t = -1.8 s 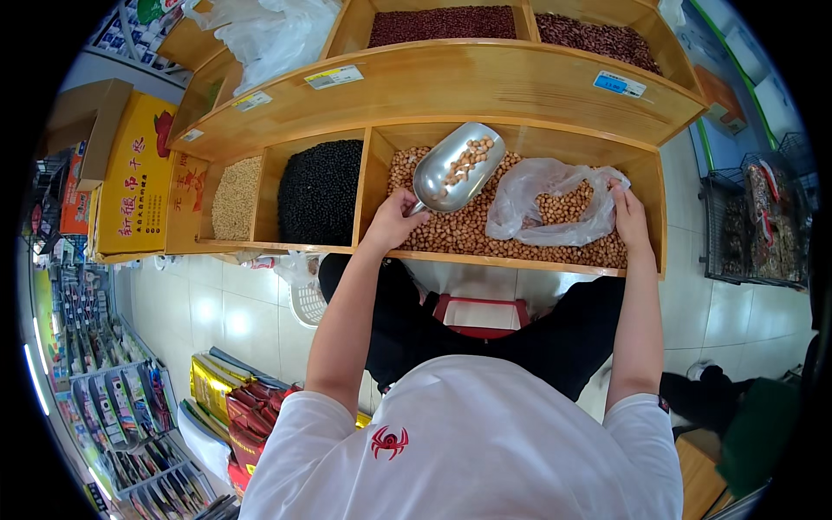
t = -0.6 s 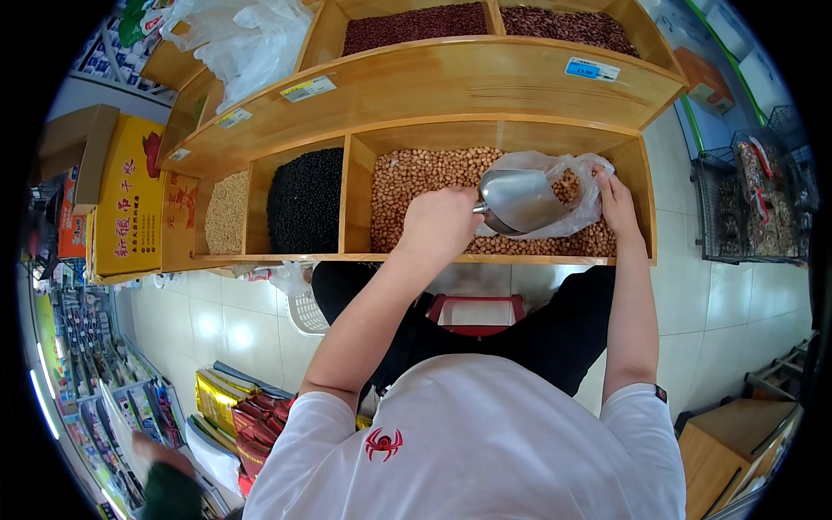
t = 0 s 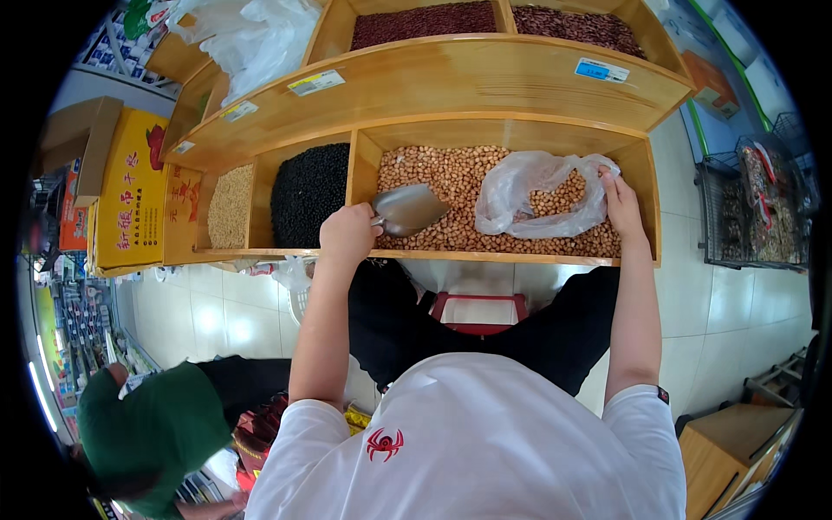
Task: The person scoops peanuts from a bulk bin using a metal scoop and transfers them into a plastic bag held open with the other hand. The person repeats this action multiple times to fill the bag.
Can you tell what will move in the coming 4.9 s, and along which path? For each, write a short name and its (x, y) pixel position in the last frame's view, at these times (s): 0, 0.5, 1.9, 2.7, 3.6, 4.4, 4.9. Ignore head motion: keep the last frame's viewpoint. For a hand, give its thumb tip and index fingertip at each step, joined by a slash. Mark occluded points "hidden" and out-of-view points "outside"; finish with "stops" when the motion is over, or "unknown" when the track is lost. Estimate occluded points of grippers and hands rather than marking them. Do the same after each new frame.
metal scoop: (408, 209) (431, 201) (441, 169) (527, 206) (428, 193) stops
clear plastic bag of peanuts: (545, 196) (544, 196) (545, 196) (570, 195) (545, 195) (549, 193) (577, 175)
left hand: (379, 229)/(369, 221) (409, 225)/(397, 215) (413, 215)/(406, 205) (488, 217)/(480, 207) (398, 218)/(390, 211) (491, 216)/(484, 209) (487, 121)/(502, 109)
right hand: (605, 174)/(599, 169) (604, 175)/(597, 173) (602, 176)/(596, 175) (605, 173)/(597, 168) (604, 174)/(597, 170) (613, 173)/(600, 168) (683, 125)/(654, 124)

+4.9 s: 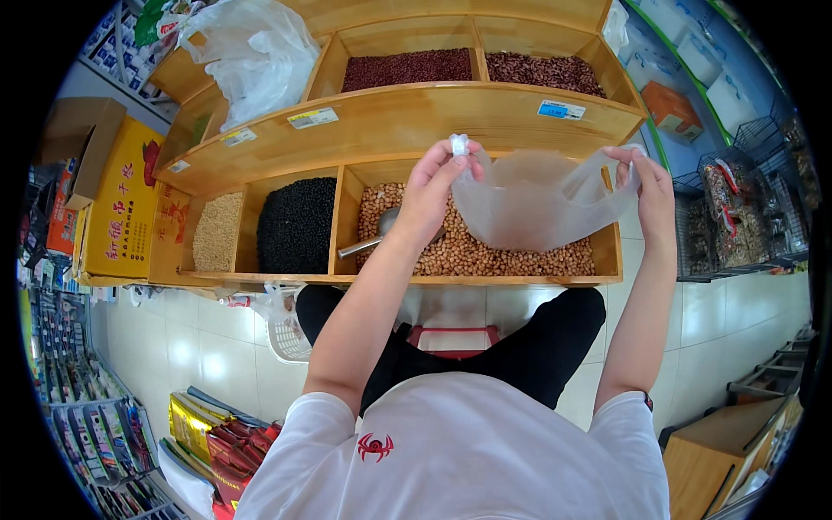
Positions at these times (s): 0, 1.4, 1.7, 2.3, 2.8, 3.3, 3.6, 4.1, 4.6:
clear plastic bag of peanuts: (538, 200) (538, 204) (518, 238) (520, 242) (520, 238) (515, 241) (516, 237) (508, 240) (506, 240)
left hand: (462, 157)/(474, 146) (507, 225)/(523, 219) (479, 256)/(483, 229) (487, 249)/(492, 230) (498, 256)/(513, 240) (479, 261)/(493, 222) (487, 248)/(497, 229) (385, 254)/(369, 230) (380, 254)/(365, 252)
right hand: (631, 149)/(606, 151) (557, 218)/(560, 209) (545, 238)/(565, 243) (545, 238)/(553, 223) (539, 249)/(535, 229) (564, 226)/(565, 203) (573, 205)/(576, 190) (568, 224)/(570, 212) (568, 227)/(567, 223)

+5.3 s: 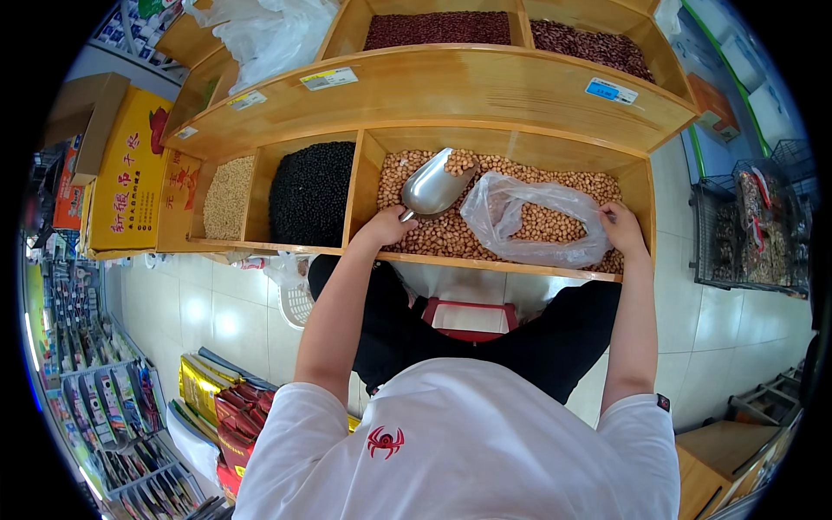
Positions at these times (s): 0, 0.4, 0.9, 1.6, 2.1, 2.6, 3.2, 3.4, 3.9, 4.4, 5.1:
metal scoop: (435, 185) (438, 176) (451, 170) (492, 227) (490, 209) (380, 201) (404, 211) (418, 202) (431, 186) (436, 173) (465, 199)
left hand: (417, 223)/(406, 218) (421, 219)/(412, 215) (420, 211)/(410, 205) (445, 224)/(443, 211) (439, 211)/(434, 195) (335, 209)/(330, 197) (377, 221)/(365, 208) (394, 219)/(381, 208) (403, 219)/(389, 210) (409, 218)/(391, 203) (412, 214)/(407, 198)

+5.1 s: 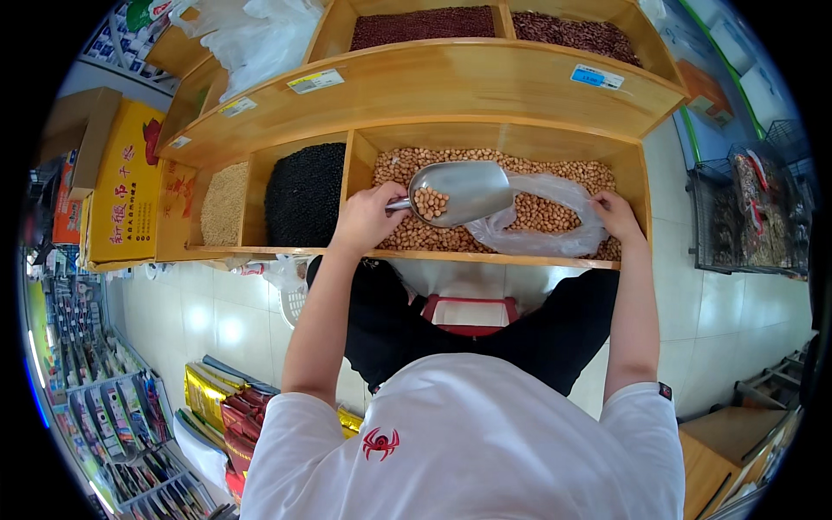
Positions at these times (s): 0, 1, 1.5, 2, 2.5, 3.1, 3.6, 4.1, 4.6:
metal scoop: (458, 194) (406, 180) (410, 206) (420, 200) (426, 177) (438, 173) (484, 211) (492, 217) (424, 179)
left hand: (406, 211)/(400, 195) (374, 212)/(363, 200) (385, 230)/(373, 221) (400, 228)/(387, 221) (398, 217)/(387, 211) (402, 214)/(393, 207) (424, 221)/(423, 203) (443, 223)/(440, 210) (394, 209)/(382, 202)

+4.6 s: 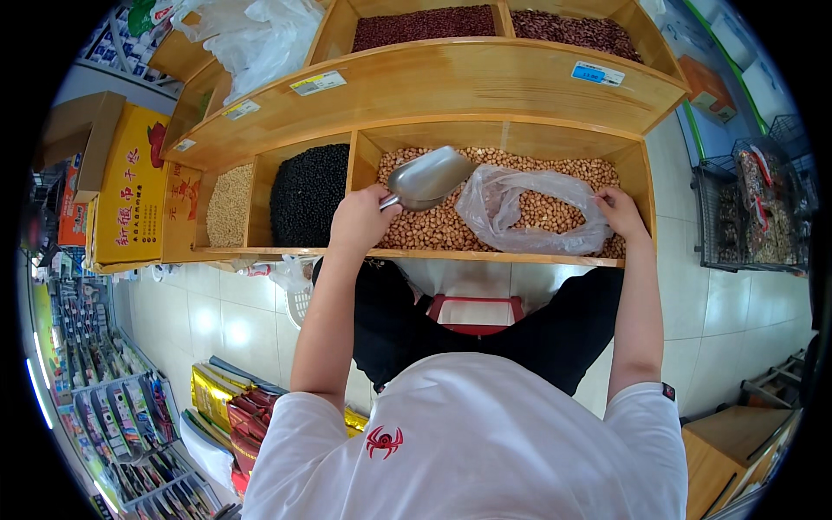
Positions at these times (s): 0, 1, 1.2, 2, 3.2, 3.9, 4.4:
metal scoop: (428, 178) (427, 195) (428, 189) (438, 165) (497, 207) (417, 214) (429, 202)
left hand: (398, 209)/(386, 202) (407, 226)/(393, 218) (408, 223)/(392, 215) (409, 210)/(395, 203) (454, 217)/(448, 207) (391, 232)/(379, 224) (412, 224)/(398, 221)

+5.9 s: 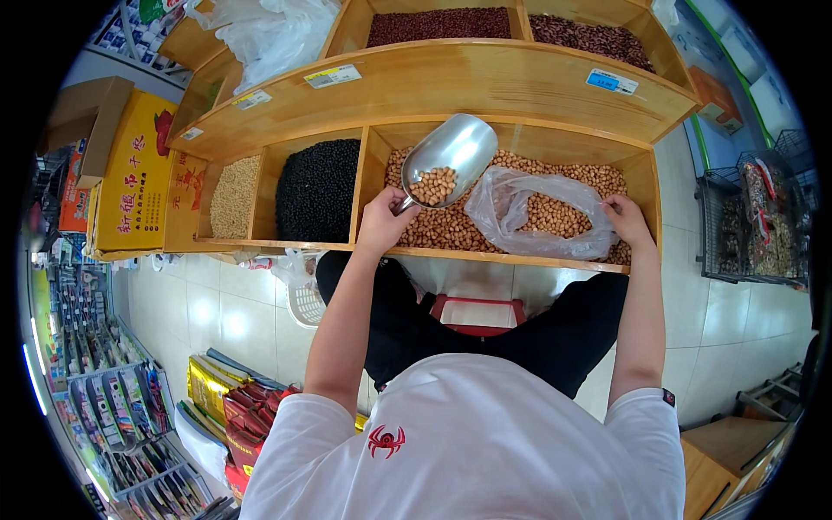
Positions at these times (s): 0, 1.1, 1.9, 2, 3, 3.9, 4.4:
metal scoop: (449, 161) (499, 201) (430, 203) (430, 201) (436, 172) (470, 181) (503, 215)
clear plastic bag of peanuts: (542, 214) (558, 218) (541, 214) (541, 214) (540, 214) (548, 216) (559, 214)
left hand: (417, 208)/(407, 201) (451, 215)/(444, 200) (407, 226)/(394, 218) (410, 225)/(396, 217) (417, 218)/(401, 210) (422, 212)/(413, 200) (455, 223)/(449, 209)

